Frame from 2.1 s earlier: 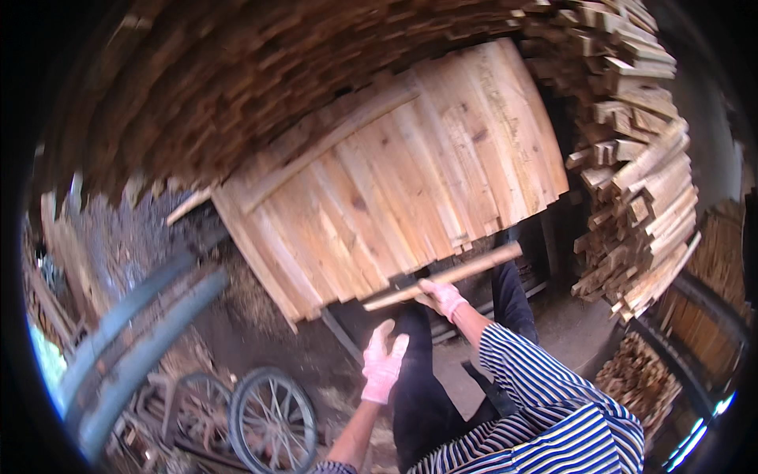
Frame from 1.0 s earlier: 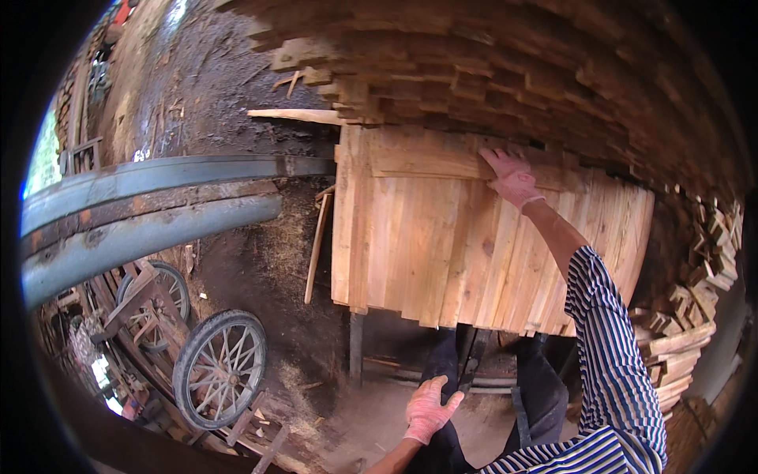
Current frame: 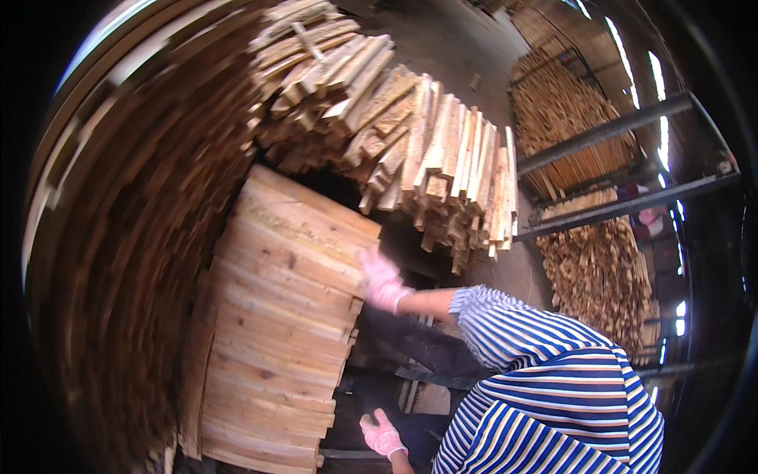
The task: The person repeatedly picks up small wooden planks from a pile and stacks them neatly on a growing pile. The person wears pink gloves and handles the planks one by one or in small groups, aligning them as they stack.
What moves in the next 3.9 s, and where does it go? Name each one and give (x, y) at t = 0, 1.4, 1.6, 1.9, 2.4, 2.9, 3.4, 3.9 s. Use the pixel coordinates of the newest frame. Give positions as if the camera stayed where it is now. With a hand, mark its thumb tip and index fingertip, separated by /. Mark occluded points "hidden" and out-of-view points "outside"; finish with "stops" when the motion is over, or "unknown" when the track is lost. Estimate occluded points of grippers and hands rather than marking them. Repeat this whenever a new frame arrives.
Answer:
single wooden plank: (197, 361) (197, 361) (197, 361) (197, 361) (197, 361) (199, 373) (194, 381) (194, 354)
pair of narrow wooden planks: hidden (442, 150) (448, 151) (432, 203) (299, 302) (245, 259) (245, 250) (249, 237)
left hand: (378, 410)/(365, 417) (457, 184)/(432, 183) (471, 213)/(457, 213) (399, 168)/(405, 176) (286, 330)/(264, 330) (206, 408)/(180, 396) (202, 416)/(175, 408) (288, 392)/(265, 395)
right hand: (356, 286)/(357, 251) (455, 183)/(463, 175) (453, 209)/(456, 194) (505, 281)/(478, 238) (318, 305)/(294, 286) (251, 262)/(232, 262) (244, 262)/(226, 259) (403, 150)/(424, 135)

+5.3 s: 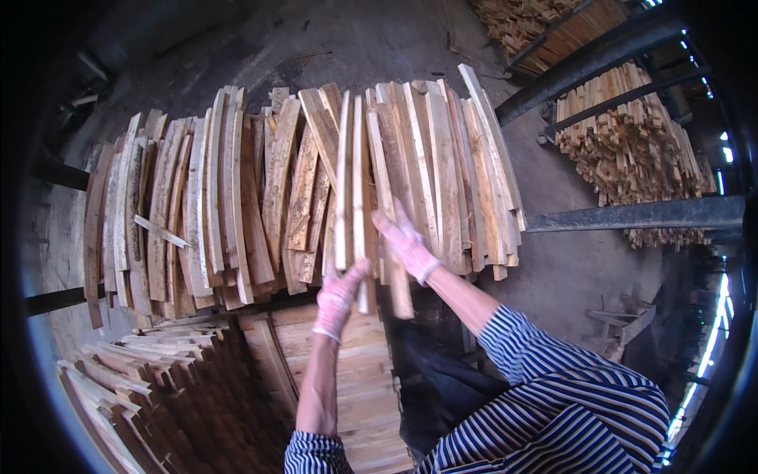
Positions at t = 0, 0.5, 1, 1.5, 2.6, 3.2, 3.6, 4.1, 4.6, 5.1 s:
small bunch of wooden planks: (353, 196) (388, 243) (391, 353) (373, 365) (366, 471) (342, 460) (388, 434) (387, 442) (387, 430) (387, 430)
pair of pale wooden planks: (388, 213) (403, 242) (398, 346) (434, 214) (366, 441) (367, 403) (380, 374) (379, 362) stops
left hand: (363, 264)/(332, 254) (418, 348)/(385, 317) (360, 317)/(373, 309) (338, 338)/(354, 318) (353, 457)/(344, 437) (374, 464)/(359, 472) (392, 439)/(378, 442) (392, 444)/(379, 441) stops
right hand: (372, 221)/(397, 199) (384, 255)/(400, 224) (403, 318)/(423, 271) (444, 281)/(460, 236) (360, 428)/(334, 418) (367, 399)/(351, 403) (374, 373)/(366, 376) (374, 367)/(365, 376) (372, 367)/(368, 371) (375, 362)/(370, 369)

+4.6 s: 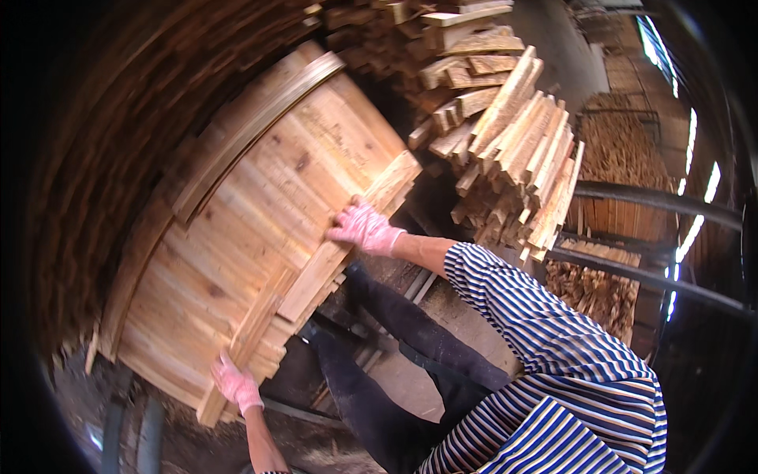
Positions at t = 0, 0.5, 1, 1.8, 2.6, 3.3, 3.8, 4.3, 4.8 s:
small bunch of wooden planks: (246, 344) (240, 346) (236, 339) hidden hidden hidden hidden (238, 366) (238, 366)
bundle of wooden planks: hidden hidden (515, 146) (515, 146) (546, 152) (517, 178) (486, 120) (307, 274) (152, 274)
left hand: (243, 372)/(227, 350) (240, 375)/(220, 352) (240, 375)/(215, 351) (442, 206)/(421, 214) (587, 184)/(561, 189) (549, 183)/(487, 166) (557, 184)/(505, 141) (273, 255)/(246, 200) (244, 323)/(225, 278)
right hand: (347, 233)/(335, 235) (351, 234)/(337, 236) (349, 230)/(338, 230) (523, 165)/(545, 179) (586, 171)/(557, 166) (543, 192)/(521, 189) (548, 203)/(524, 162) (318, 261)/(281, 173) (253, 302)/(194, 209)

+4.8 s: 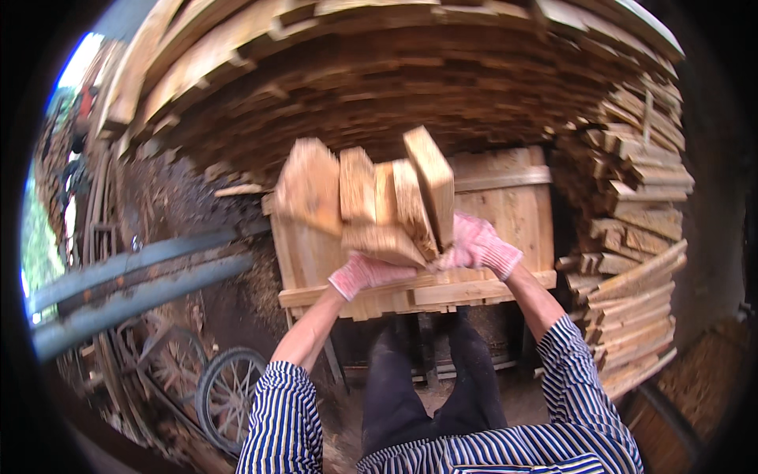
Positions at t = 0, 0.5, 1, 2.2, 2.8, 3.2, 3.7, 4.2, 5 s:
bundle of wooden planks: (373, 207) (339, 285) (295, 263) (301, 239) stops
bundle of wooden planks: (634, 361) (634, 361) (634, 361) (634, 361) (634, 361) (623, 377) (620, 380) (617, 380) (630, 384)
left hand: (413, 273)/(413, 247) (340, 290)/(342, 282) (287, 287)/(290, 283) (302, 10)/outside (557, 364)/(555, 334) (540, 340)/(527, 316) (572, 360)/(564, 339) (573, 388)/(546, 388) (619, 382)/(600, 386)
right hand: (428, 269)/(431, 205) (336, 281)/(359, 263) (324, 290)/(355, 269) (404, 448)/(398, 442) (585, 404)/(582, 407) (611, 386)/(615, 392) (610, 391)/(606, 403) (595, 392)/(590, 403) (628, 399)/(619, 385)

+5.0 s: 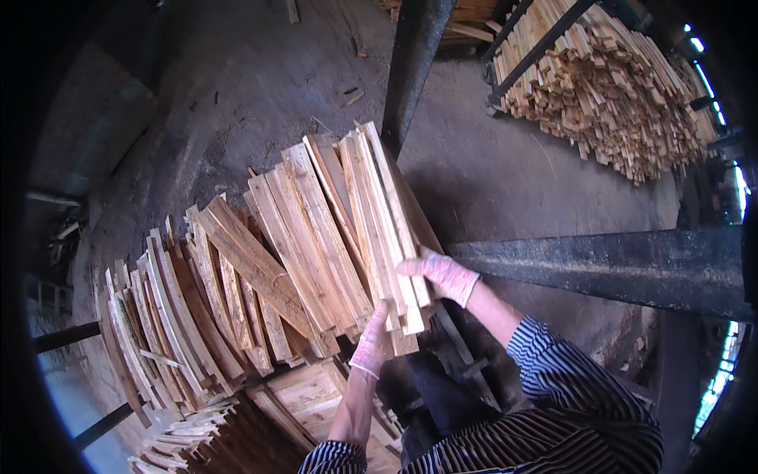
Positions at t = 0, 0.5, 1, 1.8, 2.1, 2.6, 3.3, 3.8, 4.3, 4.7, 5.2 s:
bundle of wooden planks: (388, 231) (414, 321) (378, 390) (347, 471) (319, 468) (328, 432) (314, 414) stops
bundle of wide wooden planks: hidden (380, 214) (380, 214) (380, 214) (380, 214) (380, 214) (380, 214) (380, 214) (381, 223) (378, 230) (359, 246)
left hand: (381, 303)/(403, 298) (394, 378)/(406, 364) (402, 465)/(372, 426) outside outside/(332, 467) (318, 441)/(320, 432) (384, 461)/(388, 466) (380, 376)/(377, 368) (399, 314)/(415, 308) (390, 315)/(401, 310) (377, 277)/(379, 272)
right hand: (400, 270)/(397, 249) (425, 328)/(425, 313) (411, 409)/(398, 383) outside/(316, 471) (344, 472)/(316, 462) (317, 444)/(306, 417) (431, 388)/(441, 358) (416, 238)/(440, 211) (396, 257)/(418, 231) (387, 278)/(412, 240) (390, 259)/(386, 254)

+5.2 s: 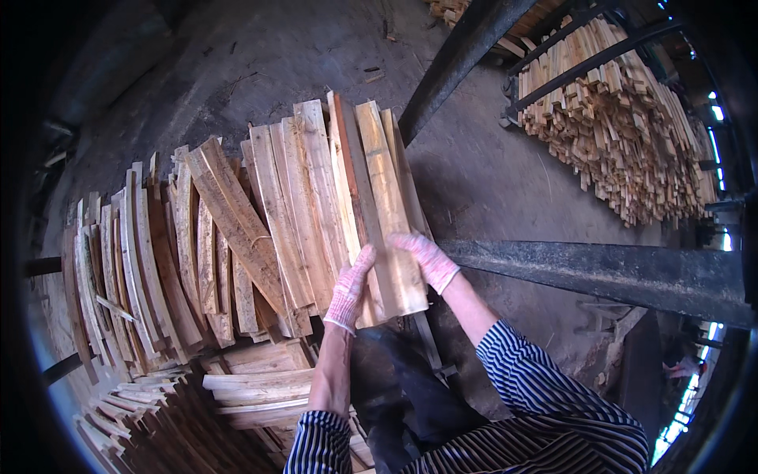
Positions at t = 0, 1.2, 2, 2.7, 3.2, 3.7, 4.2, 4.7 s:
bundle of wide wooden planks: (373, 213) outside (293, 445) (301, 439) (301, 439) (301, 439) (301, 439) hidden
bunch of rough wooden planks: (317, 196) (317, 196) (317, 196) (317, 196) (345, 204) (369, 280) (327, 446) (309, 451)
left hand: (386, 251)/(383, 249) outside/(314, 463) (300, 438)/(307, 434) (333, 375)/(334, 366) (374, 284)/(378, 284) (376, 329)/(361, 309) (312, 455)/(318, 428) outside/(309, 458)
right hand: (405, 235)/(397, 231) outside/(311, 473) (305, 458)/(290, 443) (326, 249)/(376, 213) (358, 239)/(377, 203) (410, 330)/(399, 287) (359, 455)/(328, 424) (326, 460)/(298, 441)

